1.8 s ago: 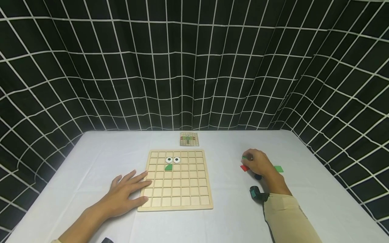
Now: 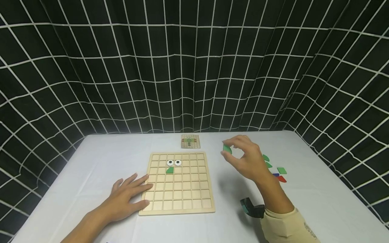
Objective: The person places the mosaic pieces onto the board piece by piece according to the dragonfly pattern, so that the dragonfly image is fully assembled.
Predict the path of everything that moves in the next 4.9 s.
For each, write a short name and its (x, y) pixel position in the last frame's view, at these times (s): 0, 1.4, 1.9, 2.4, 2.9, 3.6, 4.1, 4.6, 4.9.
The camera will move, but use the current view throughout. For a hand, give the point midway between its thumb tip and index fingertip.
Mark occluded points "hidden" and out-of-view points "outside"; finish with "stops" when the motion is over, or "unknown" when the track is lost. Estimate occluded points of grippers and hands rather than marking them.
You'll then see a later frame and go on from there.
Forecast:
green quarter-circle mosaic piece: (227, 148) (179, 158) (178, 164) (177, 168) stops
right hand: (227, 149) (178, 157) (177, 163) (176, 168) (176, 168) (180, 158) (195, 153) (228, 148) (244, 145)

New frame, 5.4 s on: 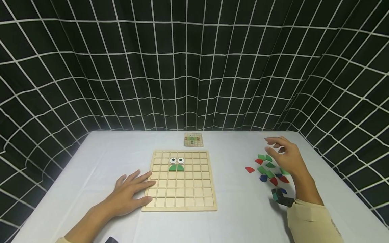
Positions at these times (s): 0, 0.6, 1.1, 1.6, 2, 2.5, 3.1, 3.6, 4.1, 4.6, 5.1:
green quarter-circle mosaic piece: (270, 165) (270, 165) (270, 165) (270, 165) (269, 165) (269, 166) (270, 165) (269, 165) (270, 156) (261, 149) (238, 155)
right hand: (269, 143) (275, 158) (275, 165) (274, 166) (274, 166) (276, 167) (273, 168) (275, 168) (275, 157) (267, 154) (245, 158)

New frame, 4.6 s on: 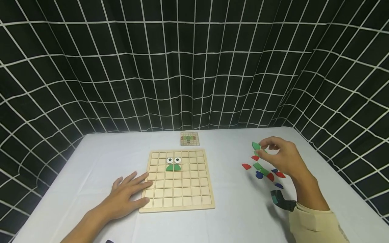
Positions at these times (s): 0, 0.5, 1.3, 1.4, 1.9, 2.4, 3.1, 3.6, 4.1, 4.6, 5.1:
green quarter-circle mosaic piece: (256, 146) (232, 152) (195, 158) (191, 159) (173, 164) (168, 170) (169, 174) stops
right hand: (262, 150) (240, 155) (201, 161) (197, 163) (179, 167) (172, 172) (174, 176) (177, 168) (196, 152) (234, 139) (260, 132)

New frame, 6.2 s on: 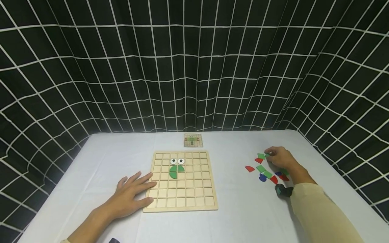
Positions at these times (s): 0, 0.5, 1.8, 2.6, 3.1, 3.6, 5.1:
green quarter-circle mosaic piece: (267, 155) (268, 159) (265, 154) (223, 160) (200, 162) (182, 164) (180, 174)
right hand: (270, 156) (271, 161) (267, 154) (224, 162) (201, 164) (184, 166) (187, 174)

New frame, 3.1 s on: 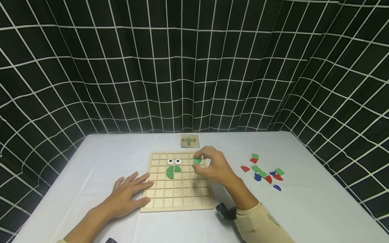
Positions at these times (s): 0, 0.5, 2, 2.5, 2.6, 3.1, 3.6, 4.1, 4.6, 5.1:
green quarter-circle mosaic piece: (198, 161) (180, 163) (177, 174) stops
right hand: (198, 163) (182, 165) (184, 174) (183, 166) (185, 163) (210, 149) (246, 144) (258, 151) (261, 161) (260, 168)

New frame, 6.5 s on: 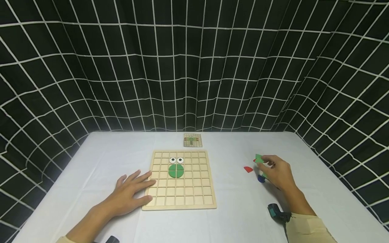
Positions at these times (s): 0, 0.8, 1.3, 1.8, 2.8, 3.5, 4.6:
green square mosaic piece: (259, 160) (248, 153) (224, 152) (196, 149) (165, 159) (164, 166) (165, 167)
right hand: (264, 162) (254, 153) (229, 154) (201, 152) (169, 158) (167, 164) (166, 158)

